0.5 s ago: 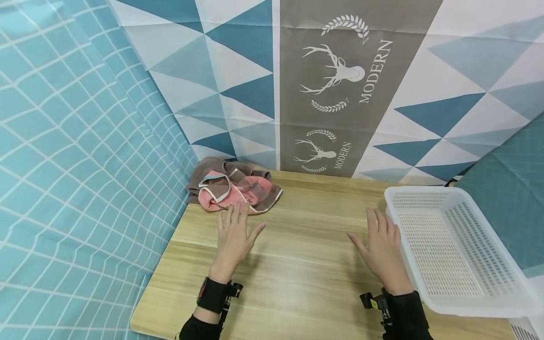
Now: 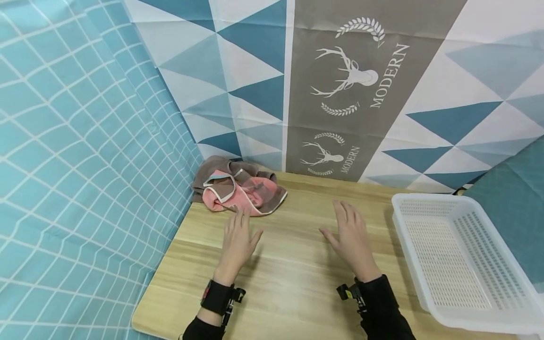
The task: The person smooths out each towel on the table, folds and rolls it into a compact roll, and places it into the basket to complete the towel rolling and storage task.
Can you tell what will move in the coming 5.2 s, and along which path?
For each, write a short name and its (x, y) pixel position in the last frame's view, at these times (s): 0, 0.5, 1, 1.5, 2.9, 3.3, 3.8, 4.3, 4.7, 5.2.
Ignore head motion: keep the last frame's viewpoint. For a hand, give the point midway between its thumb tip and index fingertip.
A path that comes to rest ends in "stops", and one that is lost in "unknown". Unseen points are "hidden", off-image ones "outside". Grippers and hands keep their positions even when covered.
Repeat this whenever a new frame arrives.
pink and brown bear towel: (245, 193) (245, 193) (245, 193) (245, 193) (260, 224) (262, 235) (279, 233) (298, 253) (306, 271) (317, 276)
left hand: (251, 221) (244, 223) (238, 218) (248, 211) (239, 231) (226, 228) (217, 224) (218, 234) (228, 247) (233, 238)
right hand: (324, 216) (281, 213) (259, 218) (252, 225) (281, 215) (295, 222) (330, 230) (365, 251) (385, 268) (381, 255)

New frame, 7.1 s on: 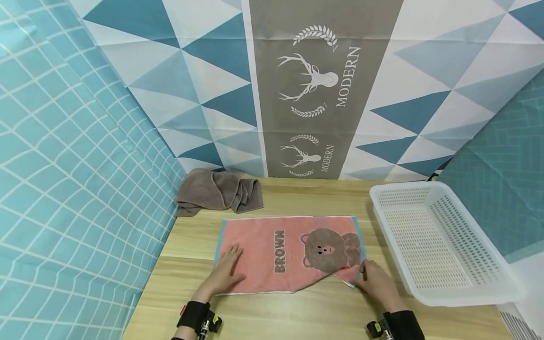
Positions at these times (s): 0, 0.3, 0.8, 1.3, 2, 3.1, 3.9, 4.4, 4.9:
pink and brown bear towel: (291, 252) (288, 252) (286, 252) (285, 251) (287, 254) (283, 239) (282, 234) stops
left hand: (238, 263) (234, 263) (212, 271) (206, 282) (207, 289) (203, 242) (208, 226) (212, 220) (232, 237)
right hand: (354, 281) (361, 284) (367, 290) (363, 286) (359, 286) (357, 240) (348, 214) (332, 219) (325, 234)

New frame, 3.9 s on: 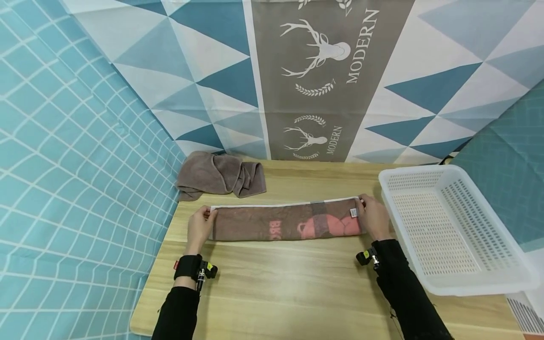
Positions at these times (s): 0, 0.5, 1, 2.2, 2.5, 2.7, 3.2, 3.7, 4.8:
pink and brown bear towel: (286, 222) (283, 222) (284, 222) (292, 225) (295, 224) (299, 222) (311, 226) (319, 226) (324, 229)
left hand: (209, 213) (214, 207) (234, 224) (230, 242) (238, 253) (245, 259) (267, 276) (280, 283) (289, 277)
right hand: (354, 201) (338, 207) (330, 221) (331, 222) (334, 210) (330, 205) (326, 211) (293, 290) (314, 291)

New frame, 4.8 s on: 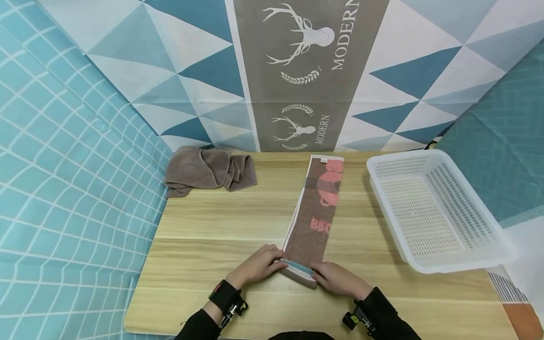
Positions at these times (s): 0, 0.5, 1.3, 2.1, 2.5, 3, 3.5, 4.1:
left hand: (282, 268) (285, 265) (282, 272) (290, 260) stops
right hand: (307, 280) (307, 278) (307, 282) (310, 272) (310, 278) (312, 269) (316, 269) (313, 265)

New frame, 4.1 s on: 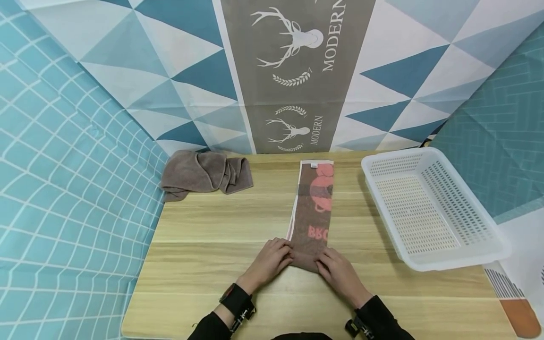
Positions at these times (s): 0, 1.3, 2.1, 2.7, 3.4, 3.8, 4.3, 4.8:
left hand: (289, 261) (290, 255) (289, 249) (290, 251) (291, 253) (297, 253) (297, 247) (297, 247)
right hand: (310, 266) (317, 262) (312, 260) (315, 255) (316, 251) (318, 253) (308, 253) (308, 250)

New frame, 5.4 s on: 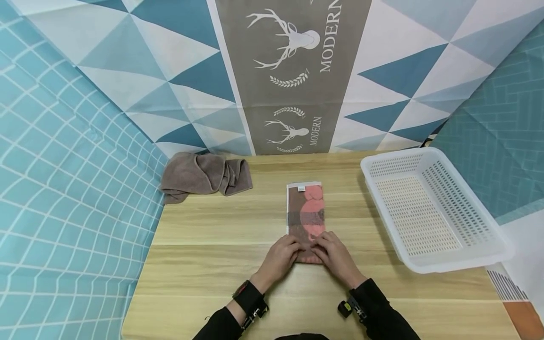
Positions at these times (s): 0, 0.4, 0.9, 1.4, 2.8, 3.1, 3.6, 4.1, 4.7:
pink and brown bear towel: (306, 225) (307, 229) (305, 228) (307, 233) (307, 238) (306, 238) (304, 237) (305, 237) (306, 244)
right hand: (307, 250) (305, 258) (303, 257) (307, 256) (307, 258) (307, 262) (308, 258) (306, 252) (305, 254)

